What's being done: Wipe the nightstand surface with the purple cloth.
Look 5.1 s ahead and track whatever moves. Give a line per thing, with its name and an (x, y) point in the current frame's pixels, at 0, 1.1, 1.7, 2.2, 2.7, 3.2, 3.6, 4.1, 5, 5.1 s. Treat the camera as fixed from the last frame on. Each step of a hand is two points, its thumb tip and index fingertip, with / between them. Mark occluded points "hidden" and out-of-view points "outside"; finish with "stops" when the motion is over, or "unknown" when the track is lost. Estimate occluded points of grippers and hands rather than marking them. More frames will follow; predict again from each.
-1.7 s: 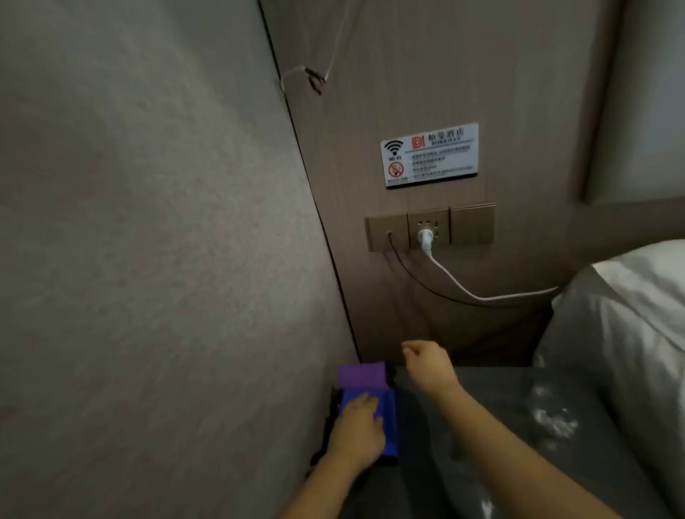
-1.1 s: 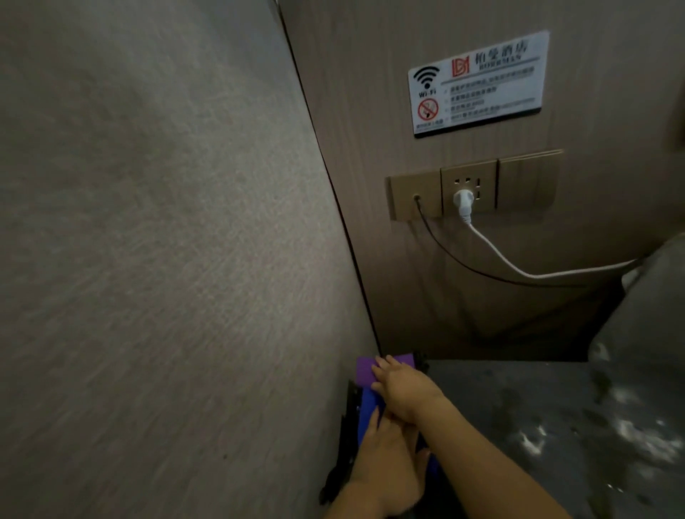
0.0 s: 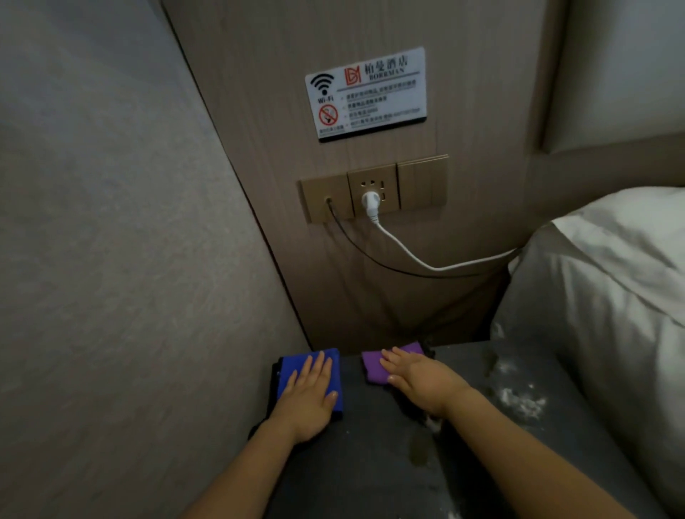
purple cloth: (393, 364) (516, 353) (530, 363) (517, 377) (434, 377) (394, 377) (382, 383) (489, 392) (480, 413) (454, 417)
left hand: (337, 387)/(329, 352) (509, 377)/(507, 337) (537, 404)/(521, 356) (527, 423)/(510, 368) (443, 419)/(432, 368) (409, 424)/(394, 370) (399, 430)/(385, 378) (508, 441)/(480, 385) (495, 477)/(475, 403) (468, 483)/(451, 407)
right hand: (386, 373)/(378, 350) (527, 366)/(503, 344) (542, 386)/(520, 355) (528, 394)/(512, 369) (440, 400)/(429, 371) (401, 400)/(391, 373) (396, 409)/(382, 378) (507, 421)/(481, 386) (488, 446)/(472, 404) (457, 452)/(446, 408)

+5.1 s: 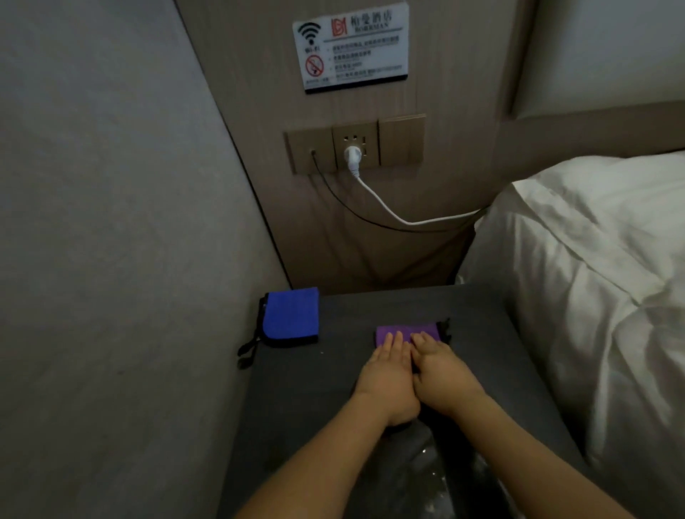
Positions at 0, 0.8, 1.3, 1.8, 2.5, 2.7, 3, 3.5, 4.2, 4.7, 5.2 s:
purple cloth: (408, 338) (347, 343) (278, 364) (287, 361) (429, 353) (456, 351) (485, 354) (468, 371) (295, 371) (254, 384) (299, 405)
left hand: (414, 387)/(408, 334) (286, 316)/(291, 313) (288, 326)/(297, 310) (282, 396)/(286, 350) (426, 383)/(428, 339) (455, 387)/(453, 341) (482, 392)/(477, 348) (461, 408)/(458, 365) (292, 409)/(292, 363) (253, 428)/(251, 379) (308, 457)/(298, 397)
right hand: (408, 365)/(403, 334) (342, 371)/(341, 333) (270, 391)/(269, 352) (293, 391)/(287, 354) (442, 380)/(423, 344) (471, 376)/(449, 342) (502, 381)/(479, 348) (475, 396)/(461, 365) (294, 396)/(295, 365) (255, 409)/(254, 378) (304, 446)/(297, 398)

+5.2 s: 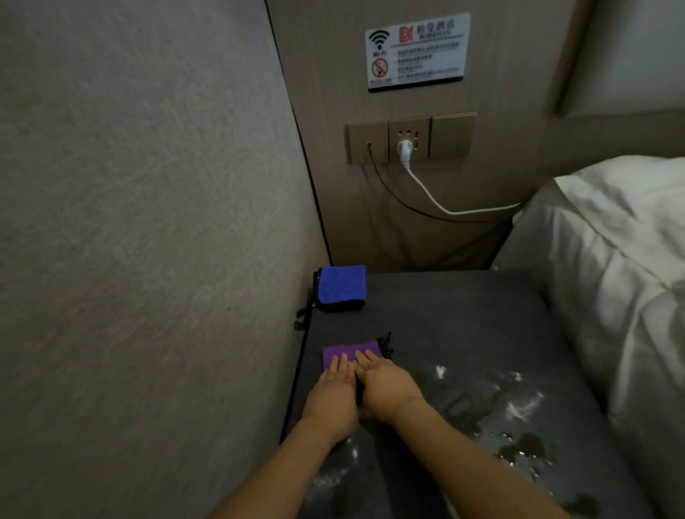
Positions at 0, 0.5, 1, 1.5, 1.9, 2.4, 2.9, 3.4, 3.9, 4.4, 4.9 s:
purple cloth: (352, 357) (483, 358) (541, 366) (496, 375) (369, 355) (321, 354) (342, 370) (493, 365) (551, 377) (462, 377) (323, 377)
left hand: (359, 399)/(350, 352) (481, 395)/(473, 352) (535, 409)/(531, 362) (485, 416)/(488, 369) (369, 398)/(364, 349) (323, 391)/(318, 350) (346, 412)/(339, 366) (496, 406)/(485, 360) (545, 425)/(539, 372) (455, 419)/(454, 371) (321, 415)/(322, 369)
right hand: (358, 389)/(350, 352) (502, 386)/(478, 352) (559, 400)/(536, 360) (502, 403)/(490, 371) (368, 378)/(365, 350) (324, 373)/(319, 350) (347, 397)/(339, 365) (510, 397)/(489, 362) (575, 420)/(543, 378) (462, 407)/(456, 371) (325, 401)/(324, 374)

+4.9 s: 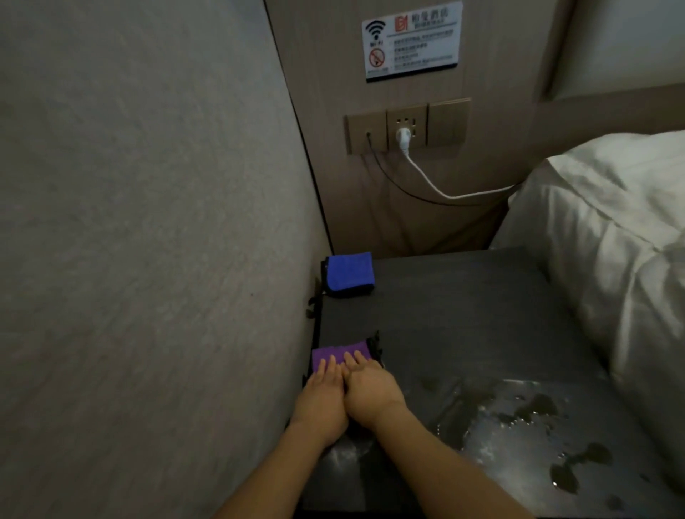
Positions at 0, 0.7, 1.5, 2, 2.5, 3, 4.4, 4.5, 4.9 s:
purple cloth: (341, 358) (450, 370) (566, 359) (538, 382) (407, 383) (338, 387) (570, 399) (583, 400) (598, 413)
left hand: (343, 393)/(339, 351) (451, 414)/(443, 365) (565, 405)/(557, 356) (533, 420)/(529, 375) (404, 424)/(401, 377) (342, 431)/(334, 382) (578, 452)/(556, 394) (592, 454)/(568, 395) (605, 474)/(584, 408)
right hand: (346, 380)/(341, 356) (474, 405)/(447, 365) (603, 417)/(573, 415) (544, 414)/(531, 377) (412, 413)/(405, 377) (343, 414)/(336, 383) (598, 440)/(562, 397) (612, 442)/(574, 396) (622, 458)/(588, 408)

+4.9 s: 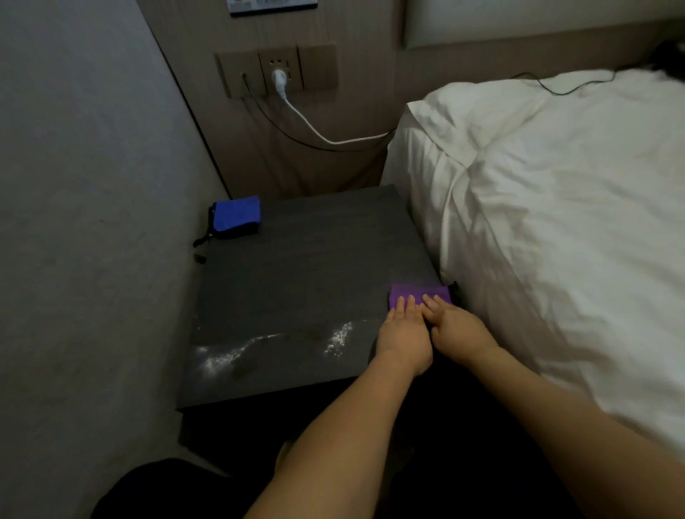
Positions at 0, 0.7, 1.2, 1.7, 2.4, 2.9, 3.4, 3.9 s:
purple cloth: (420, 296) (350, 316) (259, 309) (227, 302) (203, 341) (265, 348) (358, 327) (407, 307)
left hand: (420, 338)/(412, 295) (346, 356)/(345, 313) (260, 346)/(254, 305) (232, 337)/(222, 299) (207, 387)/(199, 341) (270, 394)/(261, 344) (361, 371)/(353, 324) (411, 348)/(400, 305)
right hand: (432, 325)/(417, 296) (352, 342)/(349, 314) (262, 332)/(260, 308) (230, 323)/(227, 302) (206, 364)/(202, 339) (277, 371)/(262, 342) (374, 355)/(354, 323) (427, 335)/(404, 303)

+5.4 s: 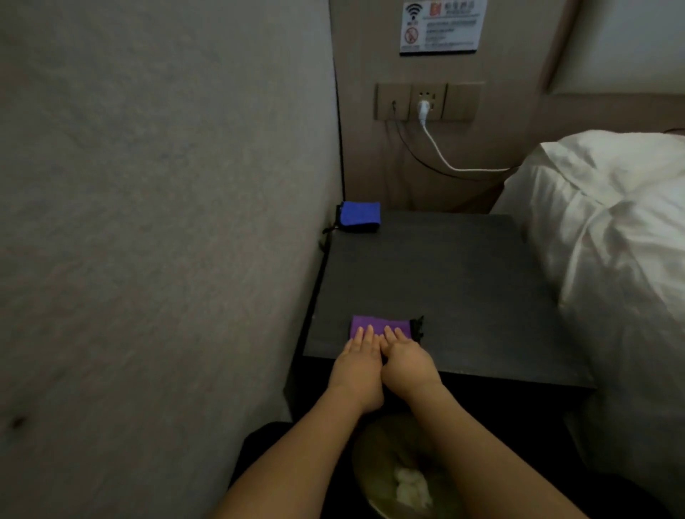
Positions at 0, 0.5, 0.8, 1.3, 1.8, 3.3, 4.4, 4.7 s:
purple cloth: (381, 330) (328, 309) (322, 317) (348, 342) (473, 350) (520, 362) (324, 346) (321, 350)
left hand: (376, 381)/(375, 326) (333, 359)/(325, 309) (327, 367)/(318, 316) (359, 394)/(345, 338) (475, 406)/(468, 345) (504, 405)/(511, 358) (313, 356)/(314, 338) (314, 356)/(310, 338)
right hand: (382, 354)/(379, 326) (330, 327)/(327, 307) (325, 337)/(320, 315) (357, 368)/(346, 338) (490, 380)/(468, 342) (540, 402)/(516, 356) (331, 377)/(317, 349) (335, 378)/(334, 365)

